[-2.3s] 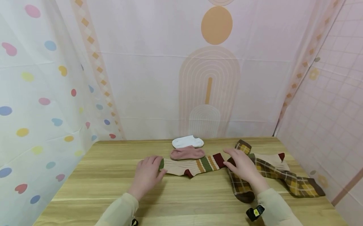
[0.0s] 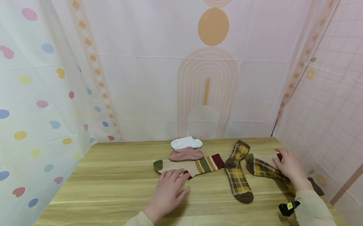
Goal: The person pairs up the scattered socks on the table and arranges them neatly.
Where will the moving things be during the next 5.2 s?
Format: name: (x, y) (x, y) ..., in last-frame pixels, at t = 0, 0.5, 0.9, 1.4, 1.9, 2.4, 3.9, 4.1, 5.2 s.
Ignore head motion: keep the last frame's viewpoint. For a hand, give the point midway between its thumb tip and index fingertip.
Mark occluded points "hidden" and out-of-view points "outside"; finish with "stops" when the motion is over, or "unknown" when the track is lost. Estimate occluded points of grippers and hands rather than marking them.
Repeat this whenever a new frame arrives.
beige striped sock with green toe: (268, 159) (268, 159) (268, 159) (269, 159) (269, 159) (267, 153) (243, 154) (237, 161) (236, 198)
left hand: (181, 181) (187, 182) (194, 184) (200, 184) (205, 183) (208, 181) (208, 171) stops
right hand: (264, 153) (265, 154) (265, 156) (265, 159) (265, 159) (263, 149) (238, 148) (232, 155) (229, 182)

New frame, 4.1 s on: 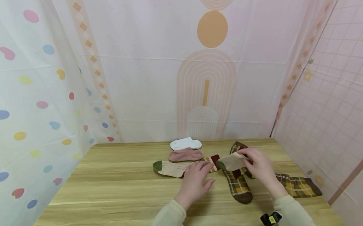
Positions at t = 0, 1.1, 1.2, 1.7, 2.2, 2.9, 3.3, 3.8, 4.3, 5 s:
beige striped sock with green toe: (236, 161) (235, 198) stops
left hand: (205, 171) (205, 172) (205, 172) (207, 174) (208, 174) (211, 180) (210, 182) stops
right hand: (231, 155) (228, 182) (228, 179) (227, 167) (228, 163) (226, 158) (223, 158) (221, 164) (221, 167) (232, 165)

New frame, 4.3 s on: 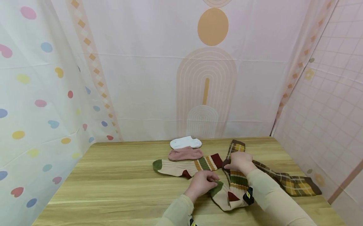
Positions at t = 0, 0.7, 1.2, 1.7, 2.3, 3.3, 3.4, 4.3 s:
beige striped sock with green toe: (234, 199) (236, 199) (235, 199) (236, 198) (239, 204) (249, 199) (249, 197) (245, 184)
left hand: (209, 181) (207, 181) (203, 181) (200, 181) (199, 182) (202, 182) (202, 181) (196, 171)
right hand: (221, 166) (232, 164) (241, 167) (248, 169) (256, 170) (271, 166) (272, 165) (274, 158)

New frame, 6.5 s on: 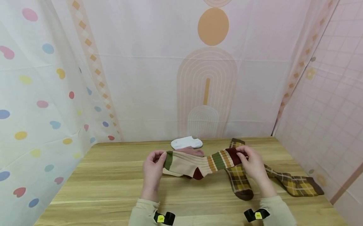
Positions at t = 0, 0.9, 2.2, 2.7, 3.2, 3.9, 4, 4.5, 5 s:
beige striped sock with green toe: (198, 166) (191, 164) (190, 167) stops
left hand: (158, 152) (152, 151) (151, 153) (151, 155) (150, 157) unknown
right hand: (228, 151) (217, 151) (212, 152) (211, 153) (211, 155) (211, 157) (212, 157) (209, 155) (201, 161)

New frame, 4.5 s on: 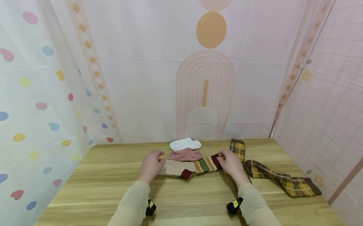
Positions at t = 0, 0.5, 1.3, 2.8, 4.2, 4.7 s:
left hand: (157, 156) (179, 169) (176, 181) (165, 168) (173, 180) (172, 180)
right hand: (209, 155) (201, 162) (199, 167) (203, 157) (207, 155) (206, 150)

